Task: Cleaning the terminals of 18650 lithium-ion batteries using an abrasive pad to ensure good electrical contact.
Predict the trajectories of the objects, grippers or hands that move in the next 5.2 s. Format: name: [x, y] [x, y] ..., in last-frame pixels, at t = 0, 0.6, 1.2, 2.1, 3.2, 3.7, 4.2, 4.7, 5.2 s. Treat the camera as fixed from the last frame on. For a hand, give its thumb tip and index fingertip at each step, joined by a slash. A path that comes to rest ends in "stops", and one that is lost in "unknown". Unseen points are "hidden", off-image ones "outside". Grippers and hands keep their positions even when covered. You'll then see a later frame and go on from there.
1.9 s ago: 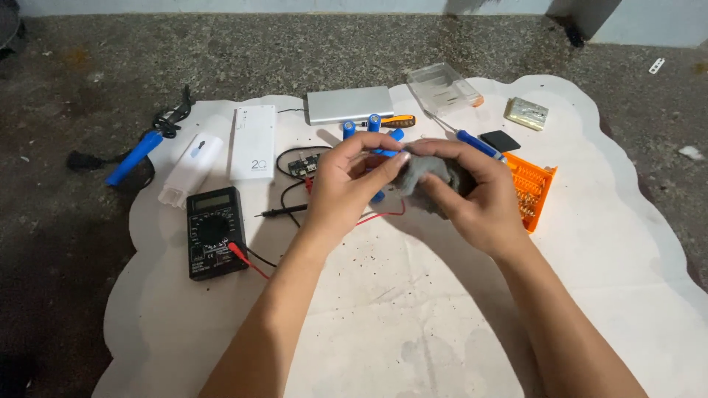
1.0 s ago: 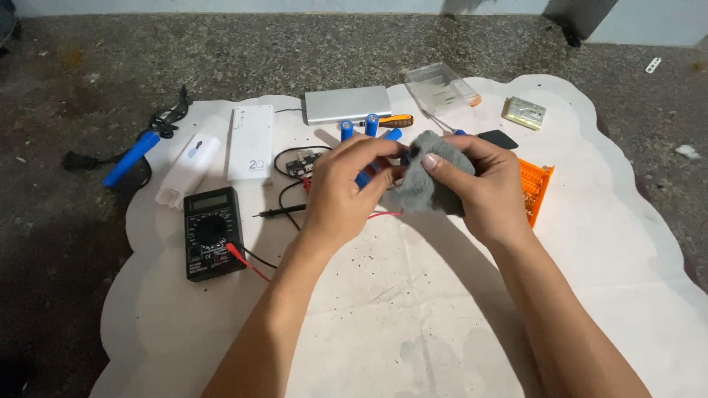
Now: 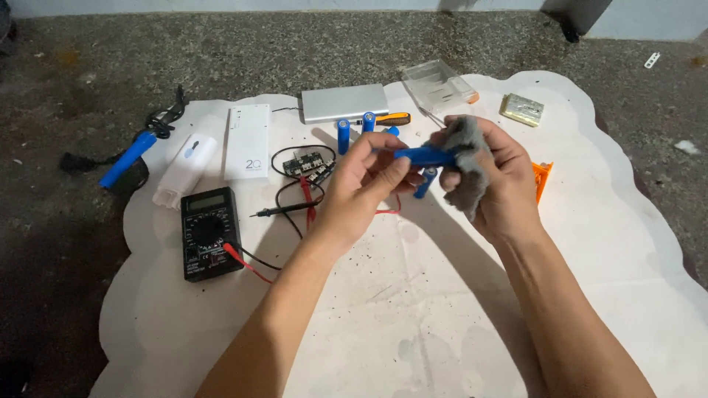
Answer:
blue 18650 battery: [424, 157] [406, 156] [417, 160] [409, 157] [402, 164] [408, 166] [393, 164] [391, 177] [389, 178]
grey abrasive cleaning pad: [465, 161] [453, 174] [467, 173] [457, 176] [447, 180] [465, 166] [470, 163] [453, 200] [446, 217]
left hand: [402, 161]/[403, 150] [392, 154]/[400, 147] [402, 158]/[408, 151] [394, 152]/[403, 143] [403, 163]/[405, 153] [391, 151]/[409, 153] [377, 143]/[396, 156] [388, 154]/[401, 167] [395, 162]/[397, 164]
right hand: [461, 143]/[449, 124] [452, 160]/[440, 123] [465, 155]/[450, 128] [456, 164]/[441, 130] [447, 168]/[435, 143] [468, 155]/[452, 127] [485, 144]/[463, 134] [425, 192]/[415, 162] [409, 201]/[400, 174]

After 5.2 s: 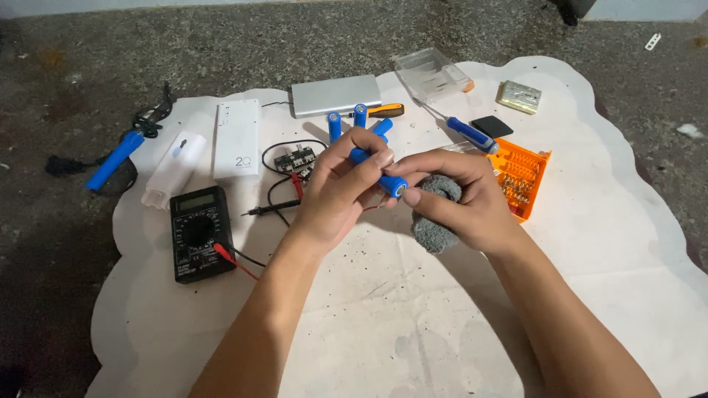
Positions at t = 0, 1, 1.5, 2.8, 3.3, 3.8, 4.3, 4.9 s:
blue 18650 battery: [378, 172] [391, 174] [390, 170] [402, 174] [408, 158] [397, 163] stops
grey abrasive cleaning pad: [437, 212] [437, 207] [438, 201] [455, 212] [460, 205] [450, 207] stops
left hand: [384, 156]/[387, 159] [398, 157]/[403, 166] [399, 158]/[406, 160] [391, 152]/[412, 158] [395, 163]/[401, 148] [403, 173]/[394, 150] [404, 174]/[397, 152] [405, 178]/[397, 156]
right hand: [399, 197]/[389, 169] [414, 189]/[402, 175] [423, 174]/[409, 170] [426, 162]/[396, 141] [434, 156]/[398, 140] [429, 165]/[405, 151] [429, 165]/[408, 155] [428, 169]/[409, 161]

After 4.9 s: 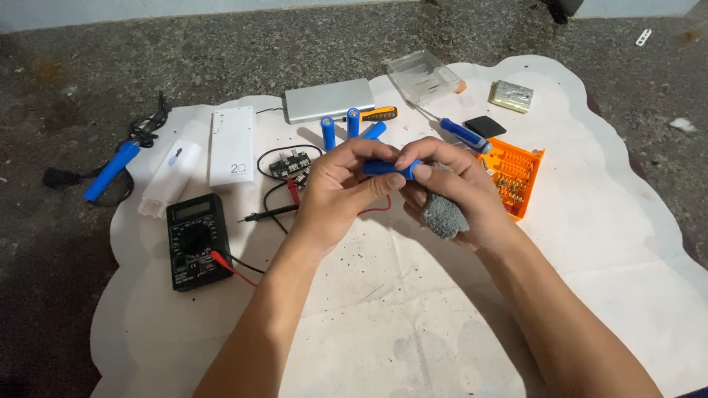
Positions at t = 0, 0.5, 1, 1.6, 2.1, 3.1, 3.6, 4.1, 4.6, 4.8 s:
blue 18650 battery: [391, 169] [391, 171] [391, 170] [389, 165] [389, 164] [376, 156] [375, 157] [377, 159] stops
grey abrasive cleaning pad: [444, 209] [444, 211] [443, 209] [437, 205] [441, 202] [433, 195] [429, 195] [431, 194] [434, 196] [435, 200]
left hand: [397, 181]/[389, 159] [403, 187]/[394, 162] [401, 184]/[392, 162] [395, 183]/[386, 159] [393, 176]/[383, 152] [390, 171]/[375, 153] [389, 170]/[375, 153] [390, 169]/[376, 153] [394, 171]/[380, 152] [401, 171]/[386, 148]
right hand: [420, 172]/[401, 164] [418, 174]/[403, 172] [419, 173]/[401, 169] [414, 173]/[390, 145] [416, 171]/[400, 155] [413, 158]/[396, 139] [409, 160]/[399, 138] [410, 164]/[398, 142] [414, 163]/[398, 146] [411, 160]/[393, 142]

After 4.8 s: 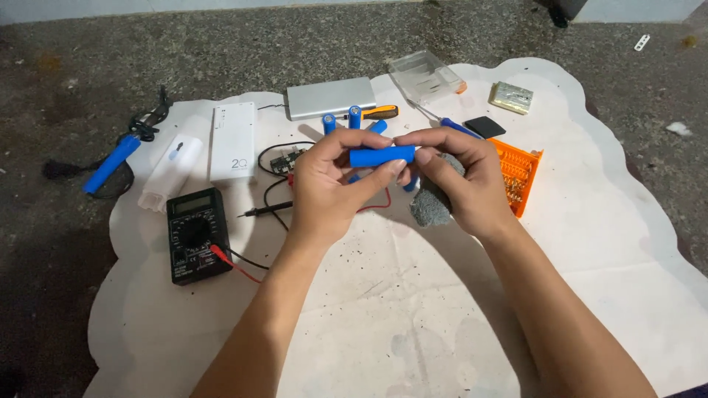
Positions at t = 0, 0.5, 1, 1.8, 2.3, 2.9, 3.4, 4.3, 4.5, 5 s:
blue 18650 battery: [383, 156] [380, 153] [378, 148] [389, 153] [397, 154] [401, 165] stops
grey abrasive cleaning pad: [435, 196] [428, 194] [426, 180] [453, 137] [459, 146] [446, 195] [451, 197] stops
left hand: [402, 167]/[388, 144] [393, 162]/[378, 139] [391, 159]/[378, 133] [402, 163]/[396, 139] [403, 165]/[409, 138] [395, 168]/[400, 146] [401, 172]/[406, 146] [404, 165]/[412, 141] [402, 167]/[413, 143] [395, 165]/[416, 148]
right hand: [412, 156]/[394, 138] [410, 154]/[393, 136] [426, 140]/[408, 130] [457, 120]/[453, 113] [466, 128]/[457, 117] [413, 171]/[403, 152] [428, 164]/[416, 152] [432, 157]/[425, 147] [432, 157]/[421, 146] [429, 160]/[414, 149]

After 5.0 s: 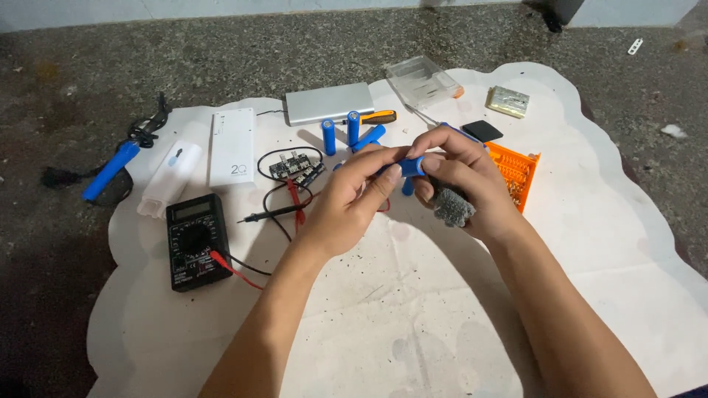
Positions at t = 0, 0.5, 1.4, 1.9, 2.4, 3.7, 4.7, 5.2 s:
blue 18650 battery: [403, 168] [399, 166] [394, 168] [399, 169] [392, 174] [385, 176] [386, 183] [384, 186]
grey abrasive cleaning pad: [451, 203] [452, 206] [446, 209] [432, 158] [427, 182] [422, 187] [424, 190] [427, 191]
left hand: [395, 171]/[416, 153] [386, 164]/[400, 155] [382, 155]/[405, 166] [386, 156]/[400, 170] [381, 148]/[388, 185] [376, 145]/[383, 185] [381, 152]/[382, 191] [380, 153]/[379, 194]
right hand: [429, 165]/[413, 154] [426, 165]/[406, 152] [418, 168]/[406, 156] [430, 145]/[436, 121] [413, 160]/[403, 151] [414, 160]/[397, 152] [412, 185]/[402, 166] [412, 187]/[402, 171]

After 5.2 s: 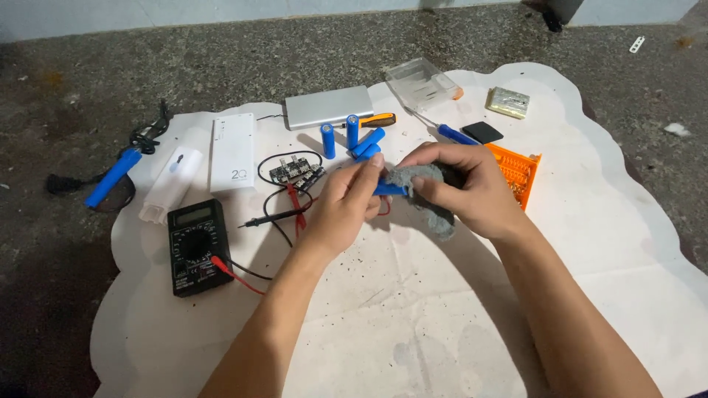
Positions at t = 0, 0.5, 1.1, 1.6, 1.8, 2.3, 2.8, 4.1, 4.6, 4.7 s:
blue 18650 battery: [384, 189] [380, 189] [382, 179] [377, 155] [409, 171] [365, 156] [377, 149] hidden [389, 160] [389, 159]
grey abrasive cleaning pad: [427, 193] [424, 196] [428, 188] [435, 151] [456, 134] [404, 169] [414, 160] [396, 162] [412, 170] [411, 167]
left hand: [379, 156]/[379, 197] [373, 157]/[380, 190] [369, 144]/[388, 184] [373, 158]/[385, 153] [403, 182]/[409, 166] [382, 164]/[378, 145] [386, 165]/[385, 144] [374, 157]/[377, 180] [385, 164]/[386, 147] [384, 165]/[386, 149]
right hand: [411, 190]/[401, 174] [405, 193]/[398, 173] [414, 172]/[407, 159] [448, 123]/[432, 123] [476, 112]/[453, 112] [393, 167]/[397, 142] [404, 152]/[405, 139] [389, 181]/[396, 152] [411, 154]/[401, 152] [412, 155]/[401, 151]

